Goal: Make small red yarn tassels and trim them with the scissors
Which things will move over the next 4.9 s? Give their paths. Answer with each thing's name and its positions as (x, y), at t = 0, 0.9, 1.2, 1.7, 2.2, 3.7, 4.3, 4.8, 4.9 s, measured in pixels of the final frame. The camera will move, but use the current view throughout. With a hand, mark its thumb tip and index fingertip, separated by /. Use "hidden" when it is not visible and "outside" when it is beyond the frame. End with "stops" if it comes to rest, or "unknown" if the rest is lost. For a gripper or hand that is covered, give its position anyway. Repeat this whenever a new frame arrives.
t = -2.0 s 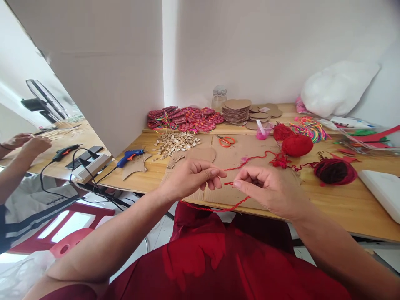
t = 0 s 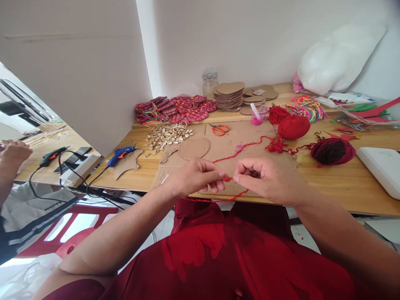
red yarn strands: (229, 178) (230, 180) (231, 177) (231, 163) (220, 170) (233, 136) (231, 138) (225, 138) (222, 135)
left hand: (230, 174)/(227, 185) (233, 184)/(228, 187) (232, 178)/(228, 183) (220, 150)/(221, 153) (223, 154)/(223, 155) (234, 135)/(233, 139) (233, 136)/(232, 142) (225, 127)/(225, 132) (219, 122)/(221, 126)
right hand: (236, 177)/(242, 184) (234, 178)/(241, 186) (233, 173)/(241, 181) (225, 174)/(225, 182) (227, 178)/(228, 190) (238, 120)/(235, 125) (235, 125)/(232, 130) (231, 131)/(228, 135) (229, 133)/(226, 137)

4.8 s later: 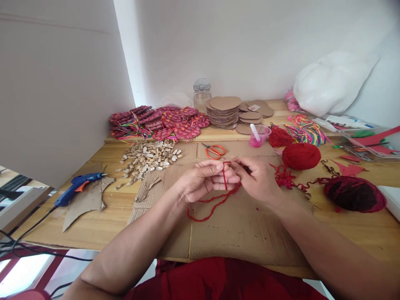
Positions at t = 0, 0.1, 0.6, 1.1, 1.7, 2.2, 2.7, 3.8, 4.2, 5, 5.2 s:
red yarn strands: (225, 176) (221, 171) (213, 164) (230, 171) (216, 166) (217, 169) (214, 167) (220, 173) (213, 163) (230, 175) (219, 173)
left hand: (226, 166)/(225, 170) (218, 157)/(219, 161) (209, 150)/(210, 152) (229, 174)/(229, 174) (209, 152)/(212, 156) (216, 158)/(217, 160) (210, 152)/(211, 156) (216, 160)/(217, 166) (212, 154)/(211, 156) (230, 177)/(229, 180) (218, 161)/(219, 168)
right hand: (232, 165)/(227, 169) (229, 168)/(224, 170) (219, 181)/(228, 192) (236, 167)/(235, 174) (220, 178)/(226, 188) (227, 176)/(231, 185) (223, 190)/(234, 198) (228, 170)/(230, 179) (221, 183)/(230, 192) (235, 168)/(236, 177) (231, 166)/(231, 175)

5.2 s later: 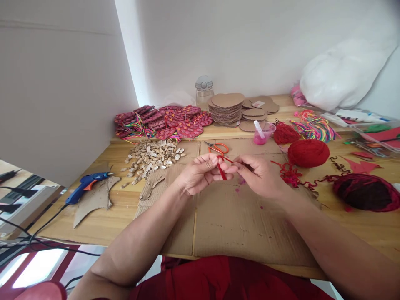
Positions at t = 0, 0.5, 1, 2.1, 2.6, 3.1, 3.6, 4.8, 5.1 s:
red yarn strands: (222, 171) (216, 161) (231, 171) (221, 179) (219, 175) (221, 177) (222, 179) (225, 178) (226, 178)
orange-handled scissors: (217, 148) (217, 148) (217, 148) (214, 149) (230, 151) (249, 190) (246, 189) (250, 188) (251, 188)
left hand: (220, 159)/(221, 166) (211, 150)/(212, 153) (231, 173)/(231, 175) (227, 167)/(227, 170) (224, 163)/(224, 167) (226, 166)/(225, 168) (229, 169)/(226, 172) (228, 175)/(231, 172) (229, 177)/(232, 173)
right hand: (233, 164)/(234, 173) (223, 181)/(233, 190) (236, 168)/(240, 179) (213, 150)/(220, 151) (230, 153)/(233, 155) (241, 196)/(254, 197) (241, 194)/(251, 195) (242, 192)/(250, 196) (242, 192)/(256, 197)

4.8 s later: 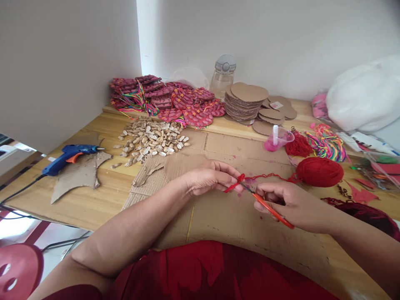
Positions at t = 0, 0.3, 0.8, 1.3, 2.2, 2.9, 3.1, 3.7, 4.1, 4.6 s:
red yarn strands: (234, 184) (236, 184) (237, 183) (236, 185) (232, 188) (228, 177) (228, 183) (221, 172) (228, 179) (230, 182)
orange-handled scissors: (266, 205) (267, 205) (265, 205) (265, 206) (263, 201) (234, 153) stops
left hand: (240, 183)/(242, 179) (241, 185)/(243, 180) (243, 188)/(243, 180) (243, 189)/(241, 182) (240, 191)/(245, 183) (233, 167)/(234, 164) (231, 161)/(231, 156) (227, 154)/(225, 153) (237, 168)/(236, 163) (240, 169)/(242, 164)
right hand: (251, 204)/(256, 208) (251, 203)/(263, 210) (251, 204)/(261, 210) (248, 209)/(263, 211) (247, 200)/(260, 206) (240, 160)/(226, 162) (246, 180)/(234, 185) (242, 195)/(242, 197) (282, 189)/(281, 179) (229, 172)/(225, 162)

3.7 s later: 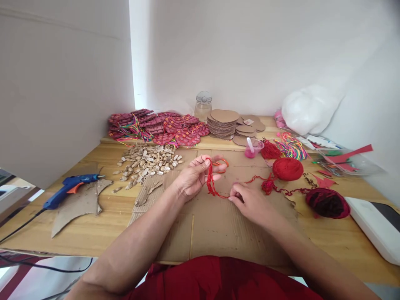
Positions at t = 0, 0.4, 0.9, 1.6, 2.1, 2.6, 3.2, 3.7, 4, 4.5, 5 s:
red yarn strands: (210, 178) (216, 182) (218, 184) (225, 184) (226, 188) (225, 183) (229, 193) (230, 192) (226, 172) (223, 179) (222, 178)
left hand: (212, 163)/(211, 162) (221, 171)/(220, 169) (223, 172)/(225, 169) (224, 177)/(226, 168) (225, 176)/(225, 173) (217, 164)/(220, 162) (225, 179)/(229, 173) (218, 174)/(218, 180) (215, 172)/(215, 177) (228, 175)/(232, 167) (225, 171)/(227, 179)
right hand: (232, 197)/(233, 199) (258, 184)/(257, 177) (215, 175)/(212, 170) (224, 171)/(223, 176) (224, 174)/(226, 183) (224, 173)/(226, 182) (222, 175)/(222, 181) (221, 176)/(222, 186) (235, 168)/(239, 178) (225, 174)/(227, 184) (228, 172)/(229, 181)

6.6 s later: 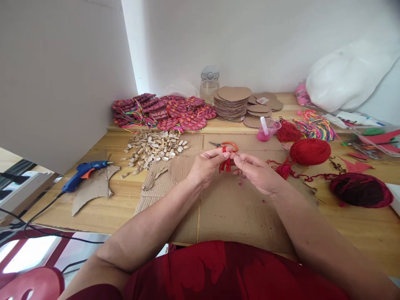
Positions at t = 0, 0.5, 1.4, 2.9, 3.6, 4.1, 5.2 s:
right hand: (233, 157)/(227, 162) (222, 166)/(223, 171) (221, 165)/(221, 174) (226, 162)/(221, 167) (224, 162)/(225, 177) (228, 159)/(223, 159) (225, 161)/(221, 165)

